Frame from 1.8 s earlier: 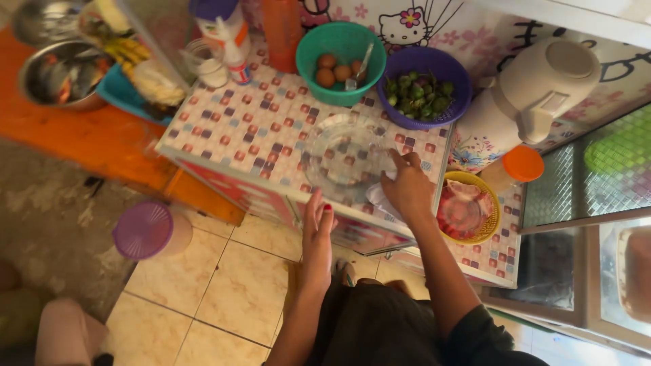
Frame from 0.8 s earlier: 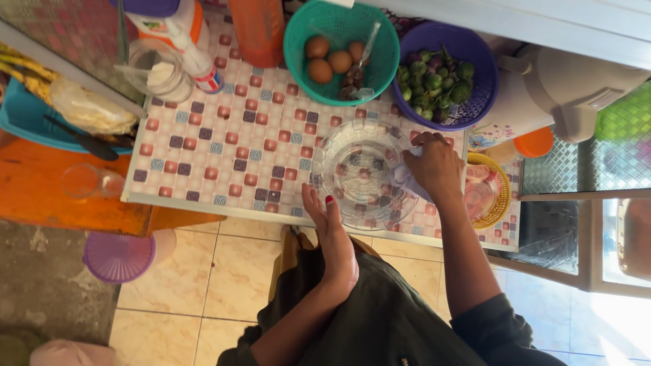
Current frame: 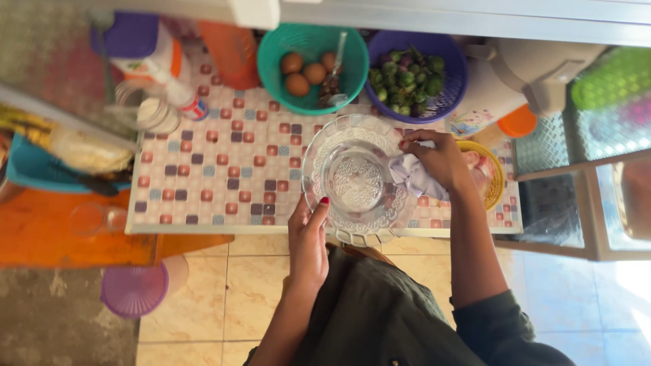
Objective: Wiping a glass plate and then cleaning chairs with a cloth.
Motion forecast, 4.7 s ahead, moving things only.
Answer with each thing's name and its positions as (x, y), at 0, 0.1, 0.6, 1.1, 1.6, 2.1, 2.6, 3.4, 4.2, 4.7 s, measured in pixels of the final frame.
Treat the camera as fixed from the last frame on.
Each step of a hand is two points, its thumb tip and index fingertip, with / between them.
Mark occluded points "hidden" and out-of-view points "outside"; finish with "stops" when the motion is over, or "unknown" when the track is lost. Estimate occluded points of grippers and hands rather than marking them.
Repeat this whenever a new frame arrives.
clear glass plate: (358, 180) (394, 209) outside outside outside outside outside outside outside outside
pale pinkish-white cloth: (415, 175) (434, 187) (628, 341) outside outside outside outside outside outside outside
left hand: (327, 204)/(320, 178) (338, 219)/(320, 183) outside/(474, 306) outside outside outside outside outside outside outside
right hand: (407, 148)/(405, 144) (427, 157)/(423, 154) (610, 354)/outside outside outside outside outside outside outside outside

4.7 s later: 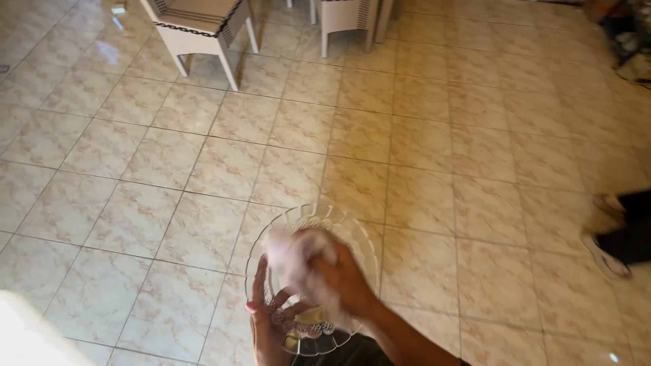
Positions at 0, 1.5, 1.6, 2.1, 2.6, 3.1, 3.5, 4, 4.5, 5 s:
clear glass plate: (312, 279) outside outside outside outside outside outside outside outside outside
pale pinkish-white cloth: (300, 262) outside outside outside outside outside outside outside outside outside
left hand: (246, 302)/(262, 263) outside outside outside outside outside outside outside outside outside
right hand: (311, 271)/(294, 249) outside outside outside outside outside outside outside outside outside

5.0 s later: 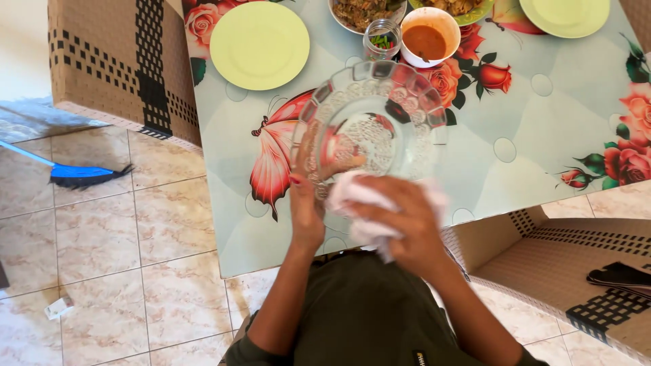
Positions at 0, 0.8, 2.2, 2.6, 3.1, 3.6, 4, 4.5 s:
clear glass plate: (369, 144) (364, 133) (368, 150) (362, 162) (382, 165) (384, 183) (385, 138) (369, 143)
pale pinkish-white cloth: (378, 208) (412, 193) (391, 154) (373, 204) (442, 190) (456, 182) (367, 186) (410, 181)
left hand: (298, 177)/(315, 137) (291, 165)/(303, 126) (316, 172)/(320, 133) (289, 147)/(313, 137) (283, 158)/(319, 156) (318, 173)/(344, 184) (354, 186)/(359, 184) (313, 172)/(337, 168)
right hand: (376, 214)/(357, 188) (422, 208)/(391, 195) (380, 169)/(376, 117) (357, 233)/(333, 188) (452, 174)/(440, 163) (447, 159)/(446, 143) (361, 216)/(341, 194) (409, 178)/(415, 141)

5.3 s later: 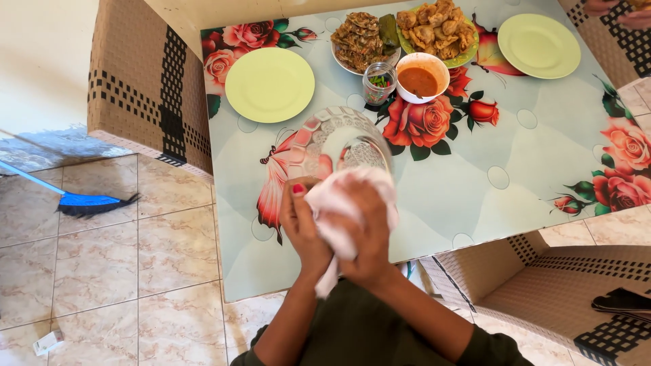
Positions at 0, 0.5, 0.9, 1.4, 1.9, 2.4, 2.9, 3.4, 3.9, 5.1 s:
clear glass plate: (344, 163) (341, 190) (349, 178) (361, 160) (367, 164) (359, 155) (352, 146) (345, 139) (371, 217) (355, 151)
pale pinkish-white cloth: (348, 213) (395, 198) (365, 203) (403, 193) (415, 162) (382, 177) (394, 171) (384, 205) (448, 200) (396, 198)
left hand: (298, 189)/(319, 192) (273, 191)/(300, 195) (345, 232)/(345, 218) (302, 178)/(329, 178) (314, 186)/(337, 185) (347, 196)/(347, 198) (359, 203)/(363, 199) (303, 189)/(320, 175) (264, 175)/(348, 192) (299, 173)/(314, 171)
right hand: (329, 233)/(327, 211) (392, 198)/(391, 184) (345, 229)/(324, 206) (392, 202)/(411, 165) (433, 139)/(431, 109) (355, 192)/(355, 154) (370, 185)/(357, 154) (409, 161)/(395, 145) (415, 192)/(407, 180) (401, 191)/(416, 157)

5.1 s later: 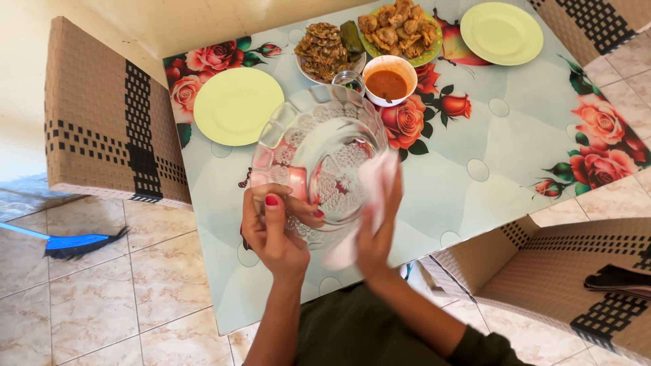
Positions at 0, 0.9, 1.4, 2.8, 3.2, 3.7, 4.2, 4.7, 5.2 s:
clear glass plate: (323, 168) (320, 174) (325, 195) (301, 211) (318, 231) stops
pale pinkish-white cloth: (372, 208) (378, 198) (336, 229) (332, 249) (386, 246) (373, 276) (369, 279) stops
left hand: (270, 197)/(285, 193) (261, 198)/(266, 182) (282, 204)/(307, 198) (245, 231)/(276, 206) (268, 231)/(285, 211) (264, 238)/(290, 219) (293, 246)/(294, 239) (295, 249)/(294, 241) (293, 250)/(290, 245)
right hand: (376, 202)/(388, 165) (384, 182)/(376, 165) (341, 239)/(311, 217) (343, 268)/(313, 264) (375, 220)/(388, 231) (370, 238)/(354, 251) (363, 252)/(352, 255) stops

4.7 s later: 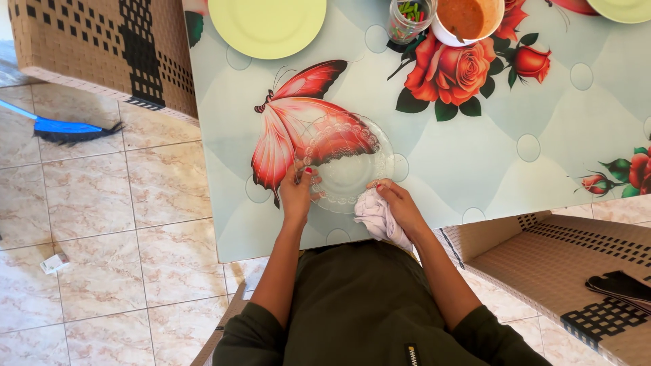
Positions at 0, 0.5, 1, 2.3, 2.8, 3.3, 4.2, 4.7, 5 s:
clear glass plate: (344, 161) (340, 161) (333, 141) hidden hidden hidden hidden hidden hidden
pale pinkish-white cloth: (379, 216) (378, 214) (389, 219) outside outside outside outside outside outside
left hand: (309, 170)/(309, 161) (306, 170)/(304, 164) (338, 149)/(324, 117) outside outside outside outside outside outside
right hand: (380, 187)/(369, 190) (378, 185)/(370, 190) (401, 187)/(390, 193) outside outside outside outside outside outside

